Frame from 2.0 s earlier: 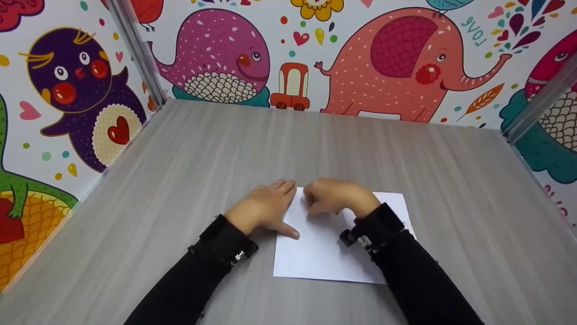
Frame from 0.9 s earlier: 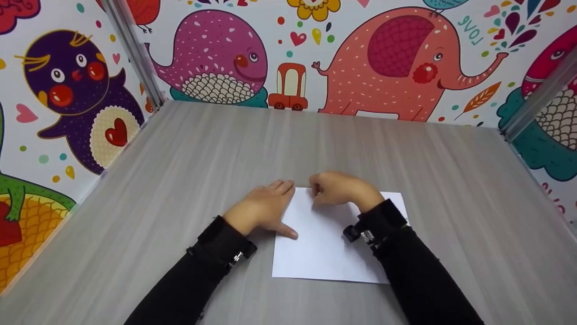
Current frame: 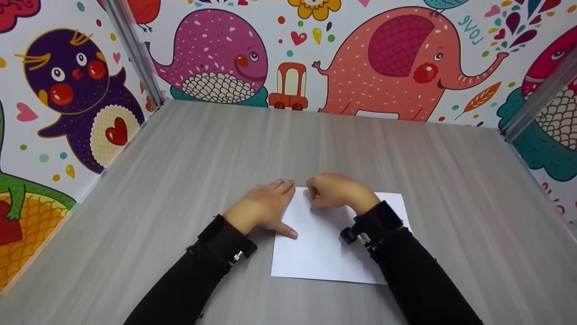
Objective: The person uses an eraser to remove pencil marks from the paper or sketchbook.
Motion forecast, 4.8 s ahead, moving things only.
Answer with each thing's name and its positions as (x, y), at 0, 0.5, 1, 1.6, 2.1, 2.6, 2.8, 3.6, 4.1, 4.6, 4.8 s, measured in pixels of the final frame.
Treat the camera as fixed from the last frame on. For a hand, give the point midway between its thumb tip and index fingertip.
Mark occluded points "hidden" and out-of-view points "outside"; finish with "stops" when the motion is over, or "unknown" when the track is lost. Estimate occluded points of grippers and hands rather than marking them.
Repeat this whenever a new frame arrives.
small eraser: (313, 196) (308, 201) (307, 204) (308, 202) (304, 208) (302, 213) (310, 200) (301, 211) (309, 207) (316, 198) (309, 206)
right hand: (313, 208) (313, 214) (313, 217) (314, 214) (310, 220) (310, 224) (312, 217) (308, 223) (314, 222) (317, 216) (314, 222)

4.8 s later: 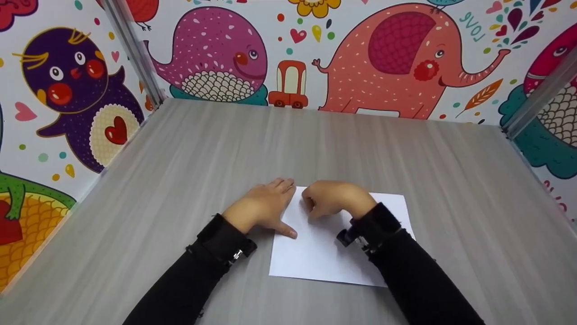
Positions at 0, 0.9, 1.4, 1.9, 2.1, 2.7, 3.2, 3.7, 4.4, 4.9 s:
small eraser: (309, 205) (308, 209) (306, 209) (311, 200) (304, 212) (315, 192) (314, 195) (317, 193) (320, 190) (321, 188)
right hand: (314, 220) (314, 225) (314, 223) (316, 216) (311, 226) (311, 208) (316, 215) unknown

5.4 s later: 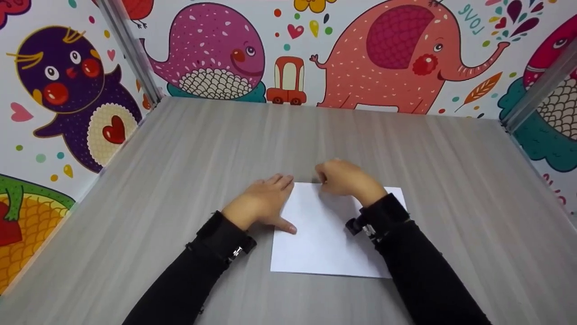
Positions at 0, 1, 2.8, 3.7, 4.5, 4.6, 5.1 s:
white sheet of paper: (343, 228) (328, 207) stops
small eraser: (323, 178) (295, 200) (300, 197) (305, 189) (317, 178) (310, 185) (309, 185)
right hand: (322, 194) (303, 210) (305, 212) (309, 198) (317, 188) (314, 192) (309, 197)

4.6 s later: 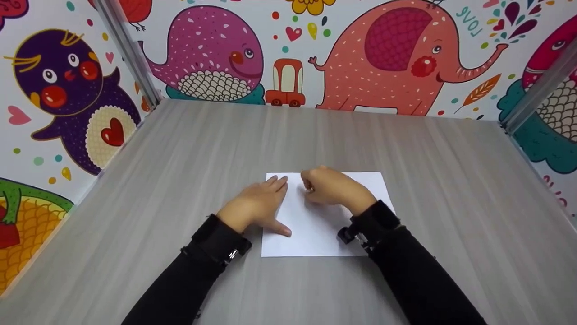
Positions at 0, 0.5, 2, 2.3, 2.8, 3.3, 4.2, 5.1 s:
small eraser: (308, 187) (307, 187) (307, 194) (307, 189) (310, 193) (318, 190) (321, 184) (314, 189)
right hand: (312, 194) (308, 199) (309, 208) (309, 203) (310, 208) (315, 205) stops

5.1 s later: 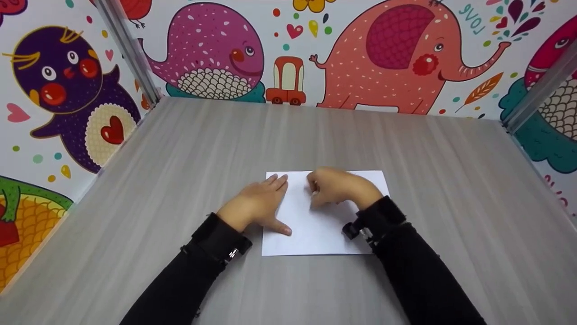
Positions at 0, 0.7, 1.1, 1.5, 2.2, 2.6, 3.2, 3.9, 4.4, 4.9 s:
small eraser: (315, 188) (321, 180) (301, 198) (329, 176) (298, 193) (325, 177) (325, 191) (326, 189) (327, 185) (331, 188)
right hand: (316, 203) (321, 192) (307, 208) (330, 188) (302, 204) (325, 189) (324, 208) (326, 206) (327, 201) (331, 205)

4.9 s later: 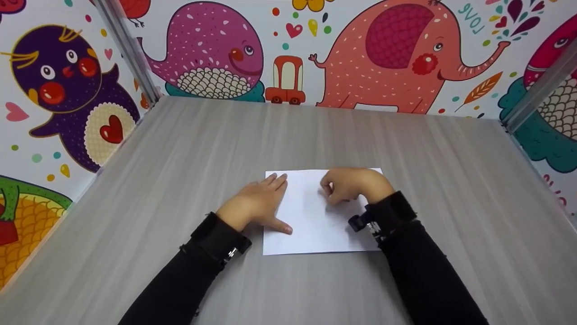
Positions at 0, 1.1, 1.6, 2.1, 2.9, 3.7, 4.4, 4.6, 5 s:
small eraser: (330, 188) (310, 179) (309, 182) (310, 186) (307, 189) (324, 183) (309, 186) (314, 188) (308, 190)
right hand: (330, 204) (306, 192) (307, 199) (308, 202) (308, 206) (323, 200) (310, 203) (316, 206) (308, 207)

